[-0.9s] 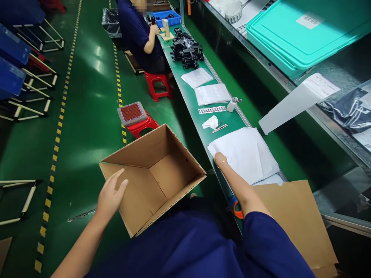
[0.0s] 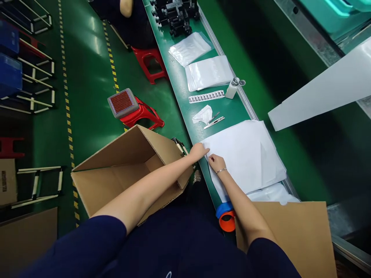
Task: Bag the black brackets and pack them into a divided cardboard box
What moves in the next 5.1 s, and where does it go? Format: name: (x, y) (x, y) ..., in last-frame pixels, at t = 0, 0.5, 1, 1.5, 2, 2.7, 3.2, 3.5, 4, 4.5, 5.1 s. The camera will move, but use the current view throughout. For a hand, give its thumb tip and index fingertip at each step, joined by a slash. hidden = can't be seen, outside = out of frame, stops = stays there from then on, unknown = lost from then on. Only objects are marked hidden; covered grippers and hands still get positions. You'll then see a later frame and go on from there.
white foam sheet: (237, 158) (237, 157) (237, 158) (238, 160) (236, 186) (142, 190) (154, 176) (158, 170) (160, 167) (165, 167) (132, 178)
left hand: (209, 149)/(205, 154) (208, 148)/(205, 149) (207, 149)/(205, 148) (206, 149)/(204, 148) (185, 161)/(190, 156) (31, 276)/(58, 257) (83, 253)/(101, 249) (88, 241)/(104, 239) (94, 238)/(107, 237) (97, 239)/(109, 237) (91, 249)/(101, 241)
right hand: (211, 159)/(208, 159) (210, 159)/(207, 159) (207, 149)/(208, 147) (222, 150)/(223, 154) (229, 183)/(235, 176) (116, 167)/(121, 165) unknown

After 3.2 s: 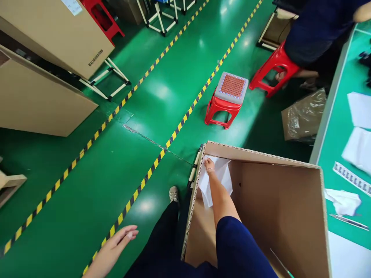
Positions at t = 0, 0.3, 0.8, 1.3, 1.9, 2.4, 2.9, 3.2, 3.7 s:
white foam sheet: (219, 191) (215, 180) (220, 180) (218, 180) (216, 186) (216, 186) (216, 186) (216, 186) hidden
left hand: (134, 230)/(138, 228) (147, 221)/(148, 220) (152, 223)/(151, 221) (149, 223)/(150, 220) (135, 223)/(141, 215) (89, 196)/(97, 194) (128, 176)/(131, 176) (164, 209)/(166, 206) outside

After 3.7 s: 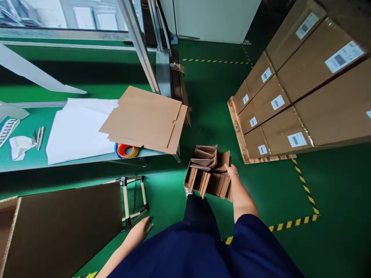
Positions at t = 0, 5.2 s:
left hand: (151, 223)/(154, 219) outside
right hand: (225, 166)/(228, 165) outside

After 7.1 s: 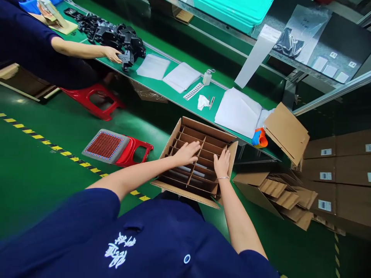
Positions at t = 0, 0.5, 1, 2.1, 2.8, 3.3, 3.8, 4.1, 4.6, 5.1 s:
left hand: (195, 161)/(200, 150) (185, 180)/(196, 182) (198, 188)/(207, 184) (201, 171)/(204, 166) (186, 150)/(184, 142) (185, 153)/(184, 146) (187, 158)/(185, 151) (192, 178)/(197, 172) (202, 163)/(201, 160) (173, 150)/(174, 148)
right hand: (216, 154)/(224, 150) (213, 157)/(219, 152) (221, 192)/(214, 179) (216, 169)/(214, 160) (208, 156)/(214, 151) (205, 157)/(210, 154) (203, 158)/(209, 155) (200, 163)/(203, 158) (202, 152)/(202, 151) (227, 167)/(225, 168)

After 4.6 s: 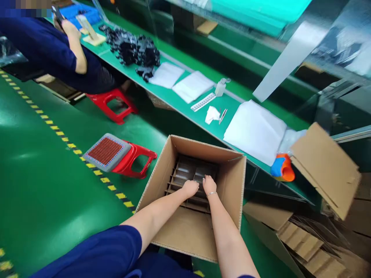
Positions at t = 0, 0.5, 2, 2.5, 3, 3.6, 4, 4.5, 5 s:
open cardboard box: (194, 195) (192, 200) (185, 187) (187, 187) (194, 188) (248, 114) hidden hidden hidden
long white label strip: (285, 62) (285, 62) (285, 62) (285, 62) (285, 62) (285, 62) (286, 61) (287, 75) (275, 73)
left hand: (201, 192)/(201, 188) (162, 175)/(165, 172) (158, 174)/(164, 164) unknown
right hand: (203, 177)/(203, 175) (233, 211)/(230, 208) (236, 211)/(240, 208) (158, 168)/(162, 161) (158, 162)/(160, 160) (302, 55)/(305, 59) (308, 50)/(301, 59) (318, 49)/(310, 59) (321, 41)/(312, 50)

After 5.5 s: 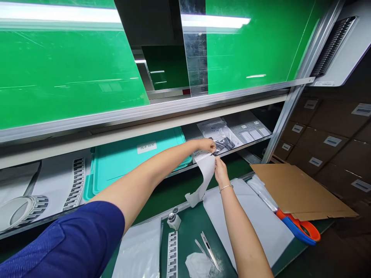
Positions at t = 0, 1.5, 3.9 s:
long white label strip: (203, 176) outside hidden

